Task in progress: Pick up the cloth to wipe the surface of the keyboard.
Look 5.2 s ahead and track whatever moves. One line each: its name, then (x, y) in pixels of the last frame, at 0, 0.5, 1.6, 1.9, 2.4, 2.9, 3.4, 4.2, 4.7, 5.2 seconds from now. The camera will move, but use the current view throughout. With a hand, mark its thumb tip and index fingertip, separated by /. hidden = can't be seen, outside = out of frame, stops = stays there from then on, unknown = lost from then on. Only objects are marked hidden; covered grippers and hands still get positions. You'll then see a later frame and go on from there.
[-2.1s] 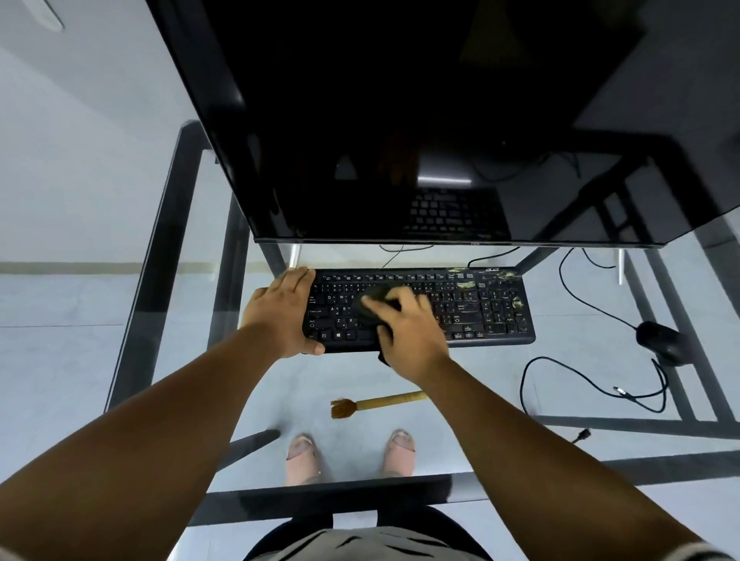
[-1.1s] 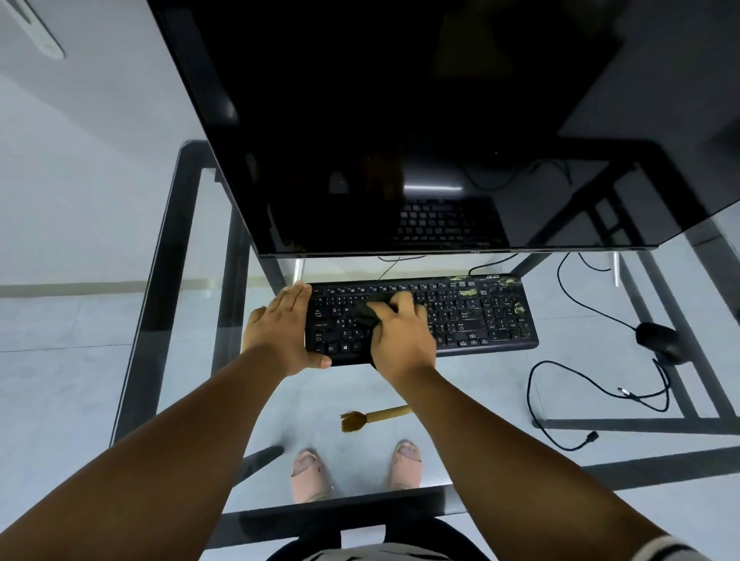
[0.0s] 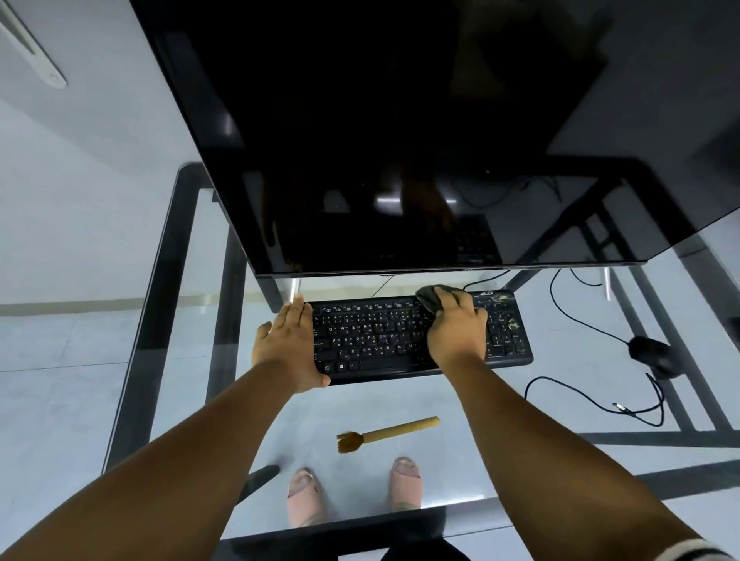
dark green cloth: (434, 302) (458, 296) (489, 309) (481, 300) (493, 305) (510, 304) (491, 332) (466, 346) (488, 336) (495, 355)
left hand: (333, 374)/(307, 297) (397, 375)/(381, 291) (405, 380)/(384, 290) (443, 374)/(422, 289) stops
right hand: (447, 319)/(441, 287) (472, 314)/(462, 287) (508, 330)/(492, 304) (492, 317)/(477, 295) (511, 320)/(493, 299) (521, 326)/(513, 297) (512, 360)/(487, 330) (485, 361)/(460, 348) (504, 348)/(479, 335) (516, 365)/(490, 369)

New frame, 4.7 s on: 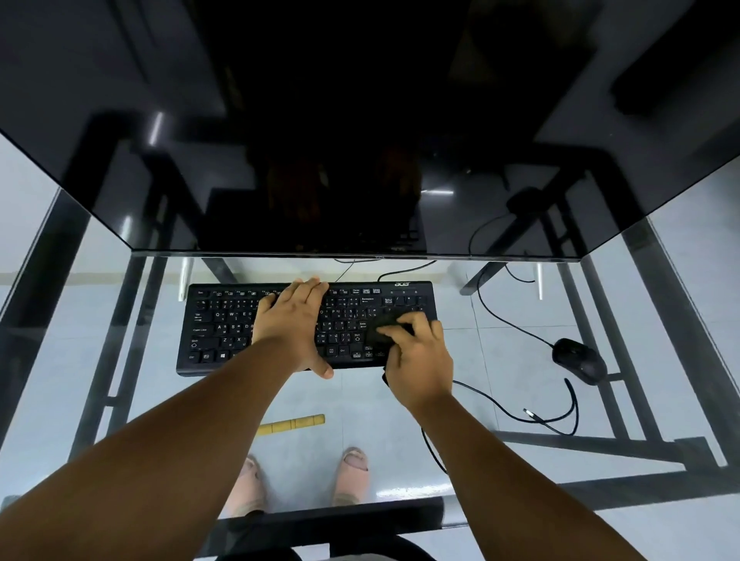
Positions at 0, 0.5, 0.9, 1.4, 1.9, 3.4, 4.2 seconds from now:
dark green cloth: (387, 331) (392, 351) (417, 351) (421, 303) (415, 291) (313, 292) (292, 298)
left hand: (335, 371)/(323, 276) (335, 372)/(324, 277) (335, 374)/(324, 277) (336, 373)/(325, 277) (336, 372)/(324, 276) (245, 363)/(217, 275) (212, 368)/(194, 276)
right hand: (400, 345)/(380, 329) (412, 363)/(386, 366) (436, 364)/(408, 365) (433, 310)/(425, 288) (425, 294)/(419, 276) (326, 309)/(311, 292) (305, 313)/(294, 295)

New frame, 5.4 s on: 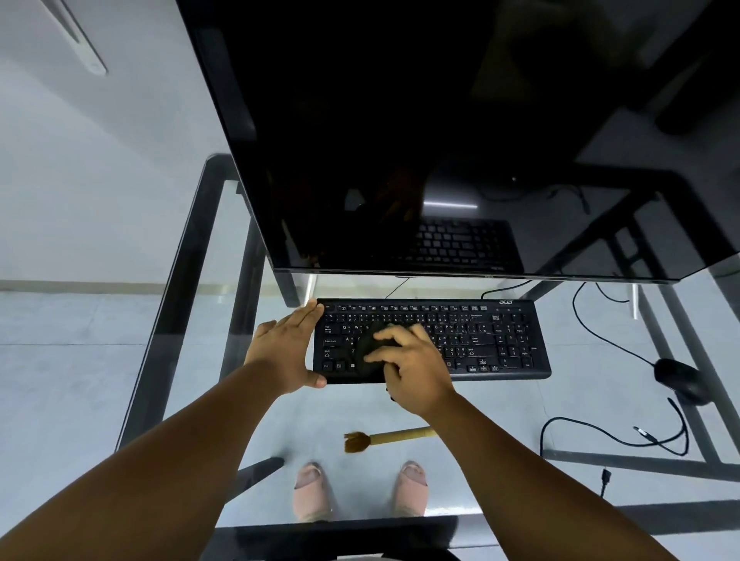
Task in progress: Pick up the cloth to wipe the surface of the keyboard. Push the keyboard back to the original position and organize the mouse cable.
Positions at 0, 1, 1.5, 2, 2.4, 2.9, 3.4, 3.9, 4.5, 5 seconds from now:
dark green cloth: (372, 350) (405, 366) (412, 367) (352, 416) (366, 446) (379, 452) (379, 443) stops
black keyboard: (429, 339) (429, 339) (429, 339) (429, 339) (429, 339) (429, 339) (429, 339) (429, 340) (437, 316) (431, 308)
wooden brush: (394, 436) (394, 436) (394, 436) (394, 435) (434, 436) (424, 439) (428, 444) stops
left hand: (327, 378)/(319, 298) (340, 334)/(342, 344) (391, 345)/(391, 340) (343, 379)/(348, 362) (363, 442)/(363, 403) (377, 440)/(354, 409) (355, 389)/(312, 380) (334, 349)/(334, 351) (345, 325)/(347, 323) (350, 312)/(343, 311)
right hand: (394, 361)/(366, 357) (411, 374)/(416, 366) (427, 382)/(435, 365) (402, 444)/(398, 416) (430, 451)/(445, 450) (416, 455)/(435, 449) (437, 403)/(458, 415) (526, 341)/(540, 340) (532, 302)/(538, 326) (525, 293)/(532, 314)

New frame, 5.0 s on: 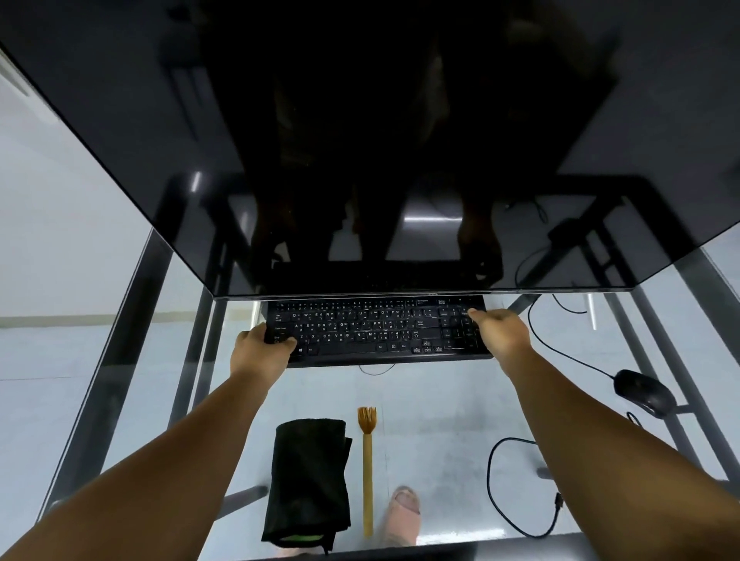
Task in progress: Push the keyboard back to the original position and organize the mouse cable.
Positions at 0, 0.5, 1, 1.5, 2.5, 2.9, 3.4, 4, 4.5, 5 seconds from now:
black wired mouse: (644, 392) (644, 392) (656, 389) (670, 386) (644, 324) outside stops
black USB cable: (528, 442) (528, 442) (528, 442) (528, 442) (528, 442) (528, 442) (637, 487) (640, 423) (651, 333) (610, 375)
left hand: (291, 336)/(286, 336) (321, 343)/(293, 318) (475, 353)/(448, 312) (493, 366)/(468, 324) (485, 373)/(465, 328) (512, 441)/(490, 433) (497, 443)/(479, 450) (511, 379)/(505, 381) (492, 312)/(507, 335) (383, 294)/(392, 283)
right hand: (472, 309)/(480, 329) (483, 323)/(503, 301) (620, 373)/(613, 330) (635, 404)/(635, 367) (570, 312)/(588, 311) (567, 423)/(575, 420) (556, 442)/(559, 433) (537, 395)/(539, 398) (547, 307)/(534, 324) (539, 352)/(543, 360)

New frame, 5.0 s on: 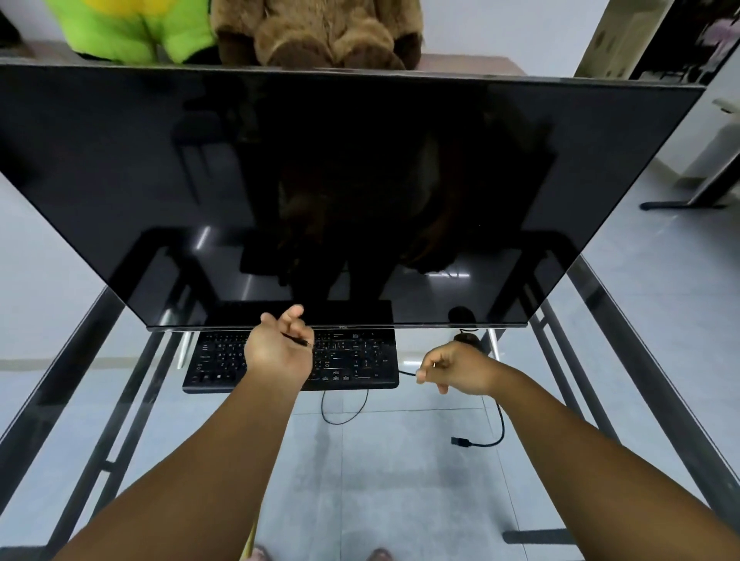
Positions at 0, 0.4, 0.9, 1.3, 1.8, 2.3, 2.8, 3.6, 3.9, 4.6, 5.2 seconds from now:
black USB cable: (405, 372) (388, 329) (377, 314) (358, 349) (373, 362) (368, 357) (367, 346) (371, 345) (374, 346) (376, 349) (380, 360)
left hand: (272, 319)/(279, 309) (335, 338)/(323, 317) (339, 320)/(353, 352) (283, 312)/(300, 303) (352, 333)/(366, 336) (360, 339)/(377, 346) (366, 329)/(381, 360) (360, 319)/(366, 333) (364, 321)/(370, 335) (363, 324)/(370, 344) (367, 339)/(371, 360)
right hand: (414, 374)/(420, 382) (425, 336)/(415, 342) (421, 295)/(429, 306) (412, 368)/(414, 383) (403, 365)/(391, 371) (408, 341)/(398, 350) (407, 308)/(411, 314) (404, 319)/(404, 314) (405, 317)/(405, 315) (393, 340)/(394, 336) (399, 355)/(398, 346)

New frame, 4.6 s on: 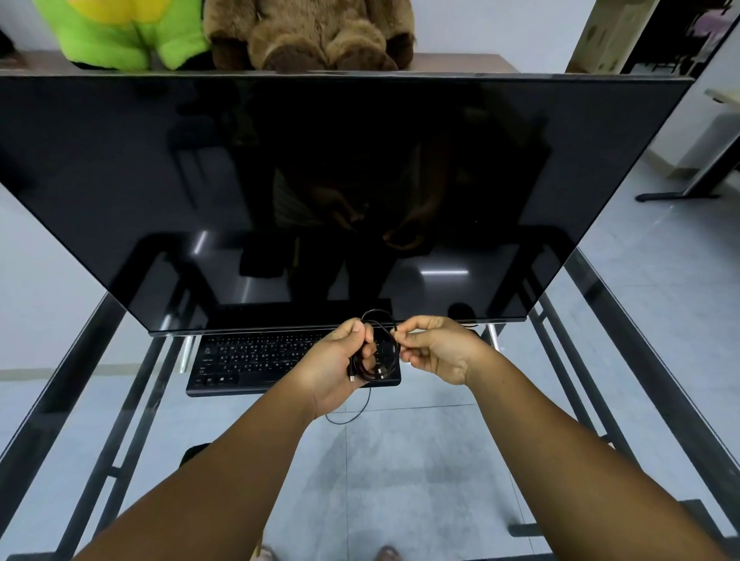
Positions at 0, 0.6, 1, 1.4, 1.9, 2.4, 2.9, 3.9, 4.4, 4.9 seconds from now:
black USB cable: (377, 347) (381, 358) (378, 356) (377, 353) (373, 355) (359, 339) (371, 326) (390, 353) (425, 372) (427, 350)
left hand: (363, 322)/(371, 342) (369, 337)/(372, 357) (363, 339)/(372, 356) (365, 337)/(375, 352) (363, 344)/(369, 356) (332, 330)/(347, 336) (348, 330)/(363, 337) (368, 350)/(360, 345) (399, 371)/(404, 363) (373, 370)/(362, 341)
right hand: (393, 338)/(394, 333) (400, 352)/(399, 344) (390, 364)/(390, 347) (389, 382)/(388, 349) (404, 387)/(398, 355) (421, 361)/(403, 358) (401, 329)/(400, 325) (409, 354)/(421, 347) (437, 389)/(452, 387) (437, 361)/(449, 367)

